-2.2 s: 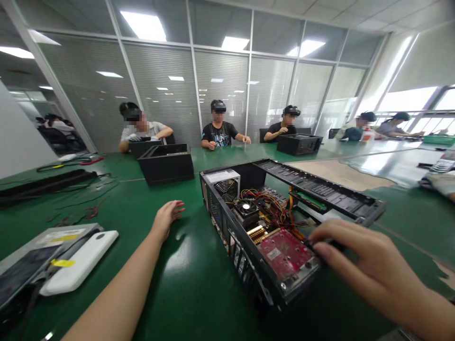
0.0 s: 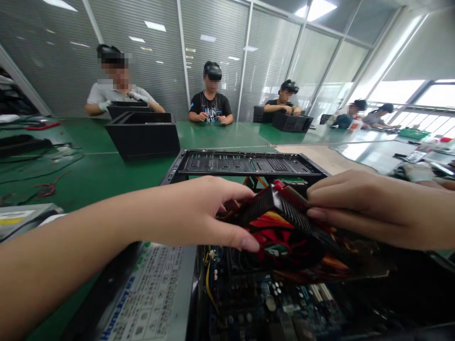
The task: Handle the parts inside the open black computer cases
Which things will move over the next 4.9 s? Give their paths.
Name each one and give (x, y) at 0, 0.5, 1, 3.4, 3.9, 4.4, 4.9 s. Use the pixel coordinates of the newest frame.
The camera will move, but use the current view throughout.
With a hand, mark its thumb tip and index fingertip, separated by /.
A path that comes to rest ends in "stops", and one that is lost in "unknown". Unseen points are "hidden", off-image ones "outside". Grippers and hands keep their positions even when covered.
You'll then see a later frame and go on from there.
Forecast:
black computer case with drive bays and silver power supply: (245, 260) (245, 260) (245, 260) (273, 225) (181, 149) (152, 125) (152, 125)
red graphics card with black cooler: (302, 237) (283, 236) (332, 270) (165, 110) stops
left hand: (255, 241)/(256, 216) (277, 192)/(269, 210) (281, 203)/(263, 223) (189, 288)/(191, 260) unknown
right hand: (313, 216)/(331, 231) (284, 272)/(268, 203) (305, 226)/(281, 200) (356, 265)/(353, 260) unknown

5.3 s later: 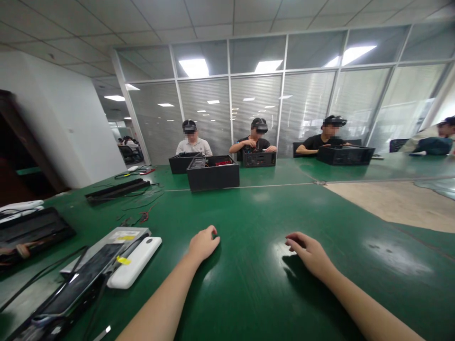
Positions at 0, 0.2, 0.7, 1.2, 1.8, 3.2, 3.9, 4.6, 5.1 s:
right hand: (289, 241)/(286, 240) (291, 240)/(288, 241) (286, 245)/(285, 250) (286, 242)/(286, 248) (300, 239)/(299, 244) (285, 246)/(282, 249) (286, 246)/(284, 250) (285, 247)/(283, 252) (292, 212)/(303, 199)

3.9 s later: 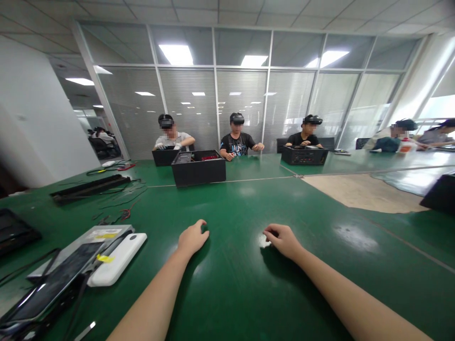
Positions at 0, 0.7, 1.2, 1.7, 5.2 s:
black computer case with black power supply: (441, 193) (441, 193) (441, 193) (385, 221) hidden
right hand: (266, 234)/(265, 238) (266, 235)/(264, 239) (271, 203)/(281, 192) (311, 196)/(323, 193) (302, 287)/(307, 298)

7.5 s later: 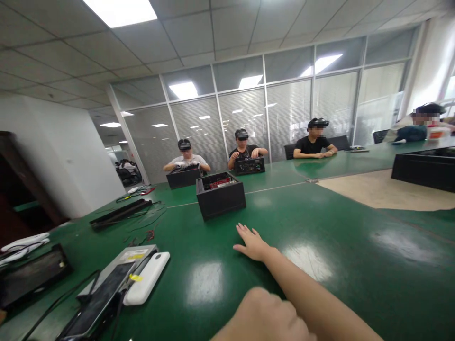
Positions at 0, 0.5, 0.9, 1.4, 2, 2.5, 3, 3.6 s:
right hand: (237, 241)/(237, 224) (279, 240)/(276, 237) (285, 250)/(284, 255) stops

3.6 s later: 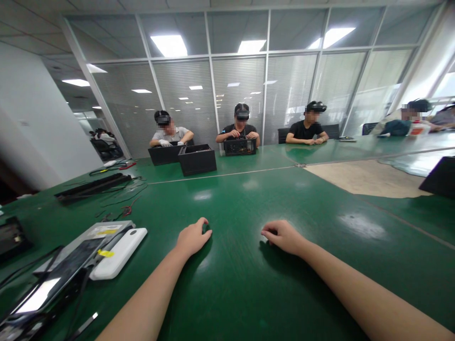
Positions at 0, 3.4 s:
right hand: (263, 233)/(265, 240) (227, 260)/(220, 256)

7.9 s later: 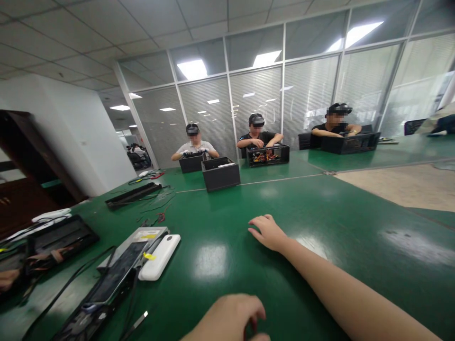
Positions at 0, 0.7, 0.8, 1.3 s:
right hand: (251, 233)/(249, 228) (314, 243)/(308, 242) (313, 245)/(307, 243) (311, 248)/(307, 252)

